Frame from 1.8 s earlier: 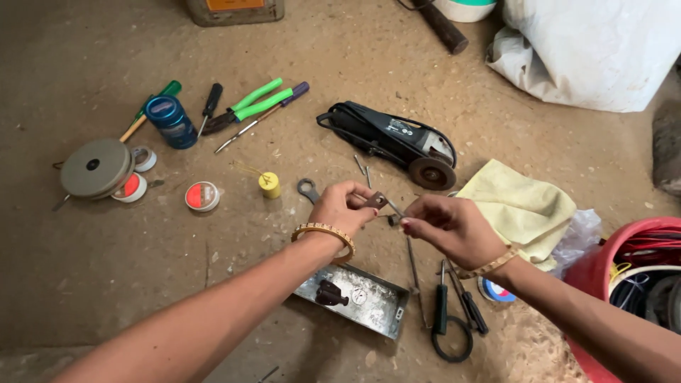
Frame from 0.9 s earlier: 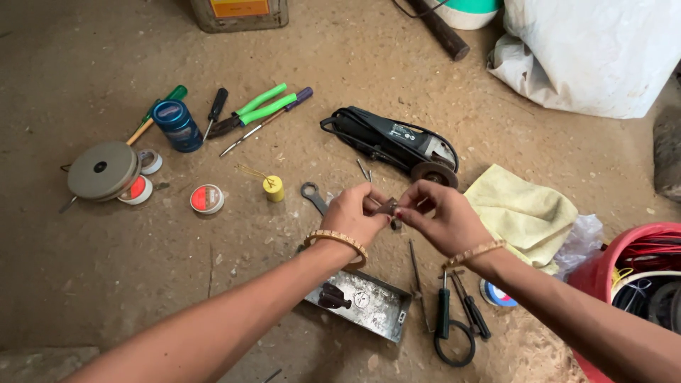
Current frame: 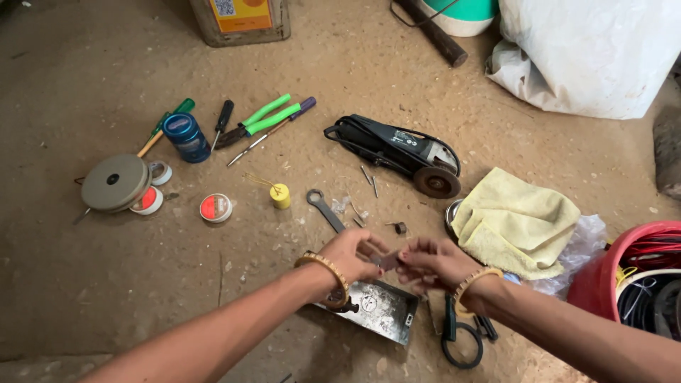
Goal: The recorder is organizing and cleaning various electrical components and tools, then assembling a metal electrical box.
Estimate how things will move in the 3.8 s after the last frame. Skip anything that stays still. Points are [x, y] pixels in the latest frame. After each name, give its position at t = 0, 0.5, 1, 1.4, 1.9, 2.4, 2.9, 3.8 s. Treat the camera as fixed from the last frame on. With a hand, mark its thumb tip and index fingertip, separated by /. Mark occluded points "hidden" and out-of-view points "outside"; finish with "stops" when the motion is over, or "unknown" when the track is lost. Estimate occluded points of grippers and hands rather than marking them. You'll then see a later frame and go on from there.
small brown electrical component with screw: [387, 261] [374, 281] [370, 283] [356, 286] [356, 280] [362, 285] [343, 257] [343, 257]
metal electrical box: [362, 303] [362, 303] [362, 303] [352, 294] [350, 290] [353, 292] [350, 289] [331, 268]
left hand: [380, 271]/[383, 253] [365, 273]/[370, 269] [362, 274]/[363, 269] [340, 286]/[354, 276] [340, 284]/[356, 274] [342, 290]/[357, 274] [338, 272]/[343, 261] [317, 215]/[324, 210]
right hand: [402, 255]/[401, 260] [389, 276]/[389, 273] [385, 293]/[381, 285] [377, 297]/[371, 289] [386, 287]/[375, 279] [385, 284]/[379, 278] [378, 277]/[375, 271] [368, 236]/[374, 227]

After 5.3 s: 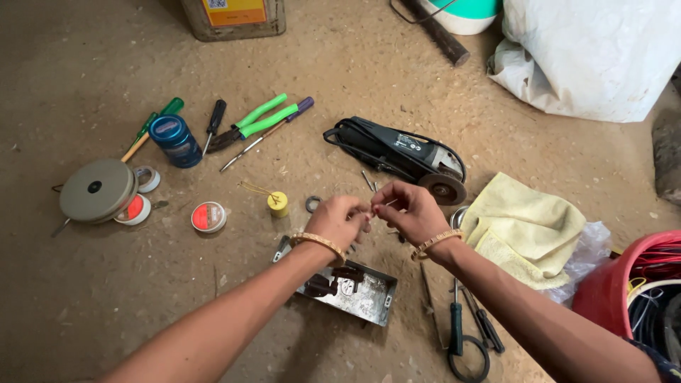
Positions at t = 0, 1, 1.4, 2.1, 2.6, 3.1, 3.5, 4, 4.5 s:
yellow cloth: [520, 230] [520, 230] [520, 230] [520, 230] [520, 230] [520, 230] [520, 230] [528, 231] [546, 203]
long metal screw: [381, 206] [336, 211] [337, 196] [337, 189] hidden hidden hidden hidden hidden
strip of clear tape: [368, 216] [363, 203] [367, 200] [373, 196] [373, 201] [369, 197] [366, 193] [348, 199] [348, 205]
left hand: [363, 214]/[367, 212] [336, 214]/[338, 216] [349, 202]/[352, 203] [362, 190]/[357, 198] [364, 196]/[367, 204] [331, 215]/[340, 212] [370, 205]/[366, 210] [350, 208]/[353, 212] [351, 216]/[355, 217]
right hand: [379, 207]/[377, 205] [385, 220]/[383, 209] [391, 216]/[384, 204] [397, 213]/[387, 200] [404, 204]/[397, 200] [424, 207]/[423, 202] [387, 230]/[387, 226] [451, 229]/[461, 199] [592, 164]/[614, 161]

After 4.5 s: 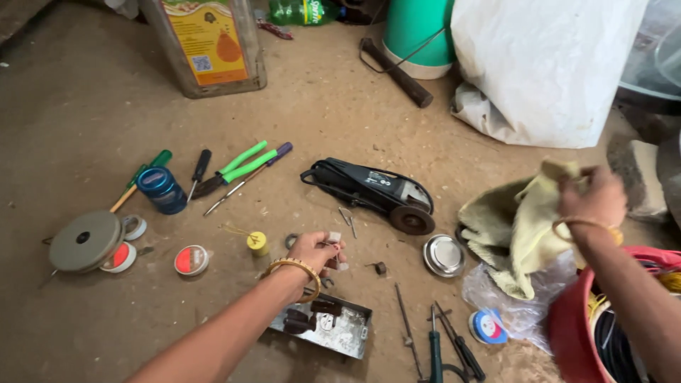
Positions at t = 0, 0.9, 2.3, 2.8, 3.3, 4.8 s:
yellow cloth: [521, 223] [532, 233] stops
dark green-handled screwdriver: [435, 349] [435, 349] [435, 349] [435, 300] [413, 310] [413, 310]
left hand: [338, 247]/[342, 248] [387, 238]/[391, 250] [396, 271]/[397, 277] [393, 273]/[393, 276] stops
right hand: [557, 184]/[575, 180] [462, 219]/[457, 218] [447, 324]/[439, 318] [456, 306]/[457, 302] [455, 364]/[456, 351] [470, 198]/[470, 192]

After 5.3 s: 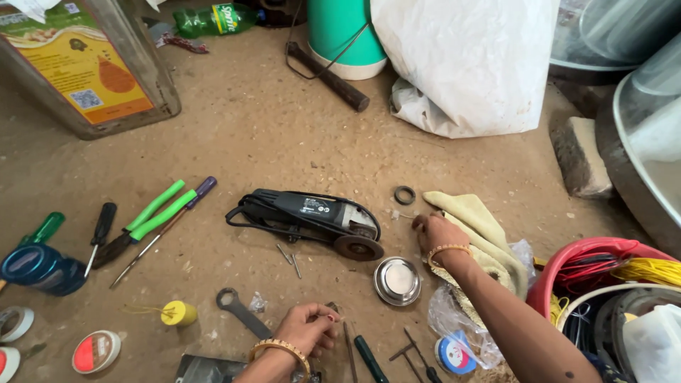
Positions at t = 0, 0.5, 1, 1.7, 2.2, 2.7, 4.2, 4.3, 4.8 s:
small dark ring: [404, 195] [403, 195] [417, 184] [373, 241] [359, 238] [373, 227] [392, 196] stops
small dark cylindrical component: hidden hidden hidden [328, 313] [328, 313] [328, 313] [328, 313] [325, 310] [310, 300]
left hand: [331, 318]/[336, 320] [338, 317]/[344, 317] [348, 273]/[356, 274] [373, 233]/[369, 244] [350, 235]/[359, 248] [363, 230]/[373, 236] [233, 307]/[251, 291] [238, 309]/[253, 294] [262, 323]/[275, 313]
right hand: [421, 232]/[416, 226] [409, 221]/[409, 200] [416, 197]/[414, 201] [414, 219]/[404, 228] [406, 229]/[408, 225] [403, 224]/[400, 226] [332, 284]/[331, 272] [327, 318]/[321, 297] [311, 314]/[303, 299]

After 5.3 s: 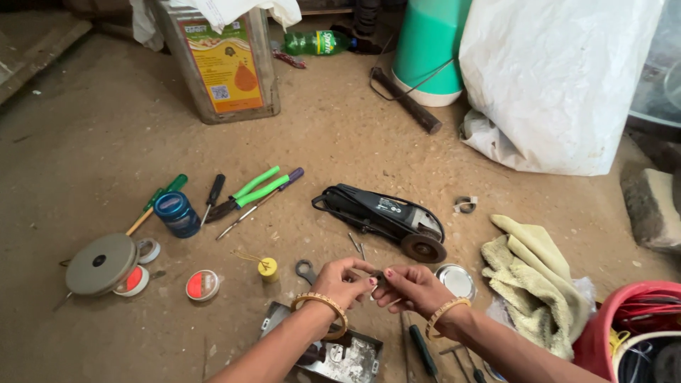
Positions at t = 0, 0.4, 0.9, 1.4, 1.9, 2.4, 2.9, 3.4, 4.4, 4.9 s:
yellow cloth: [533, 283] [533, 283] [519, 275] [469, 272] [468, 278] [464, 273] [456, 277] [464, 275] stops
left hand: [373, 283]/[373, 274] [384, 296]/[379, 283] [398, 281]/[393, 275] [402, 262]/[406, 256] [405, 267]/[412, 261] [401, 273]/[400, 266] [359, 339]/[346, 333] [347, 369]/[342, 347] [353, 346]/[358, 341] [339, 359]/[348, 355]
right hand: [391, 271]/[378, 285] [469, 276]/[476, 258] [467, 255]/[474, 250] [430, 269]/[426, 267] [427, 264]/[423, 261] [414, 298]/[413, 299] [464, 271]/[466, 250] [405, 322]/[400, 304] [368, 355]/[369, 343] [378, 355]/[366, 355]

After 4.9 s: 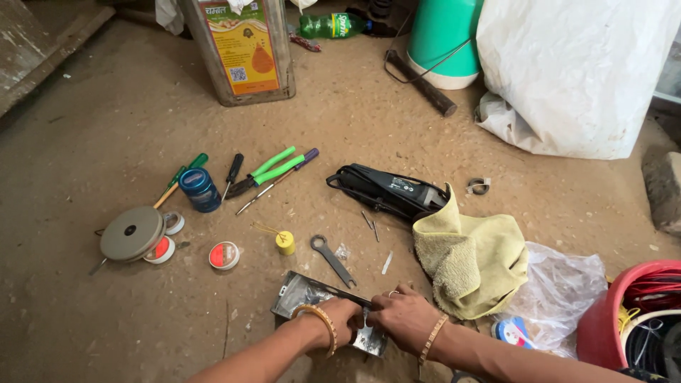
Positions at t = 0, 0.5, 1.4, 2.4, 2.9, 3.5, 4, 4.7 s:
long metal screw: [365, 317] [369, 336] stops
crumpled clear plastic scrap: [342, 252] [342, 252] hidden [387, 239] [408, 223] [416, 208] [379, 267] hidden
left hand: [348, 328]/[357, 326] [330, 281]/[339, 278] [339, 253]/[340, 251] [376, 241]/[380, 244] [387, 226]/[389, 228] [398, 210]/[403, 214] [369, 269]/[365, 271] [339, 283]/[338, 283]
right hand: [386, 325]/[374, 325] [402, 265]/[395, 262] [430, 257]/[429, 253] [430, 226]/[435, 222] [411, 222]/[406, 221] [425, 207]/[416, 206] [384, 269]/[385, 270] [386, 285]/[386, 281]

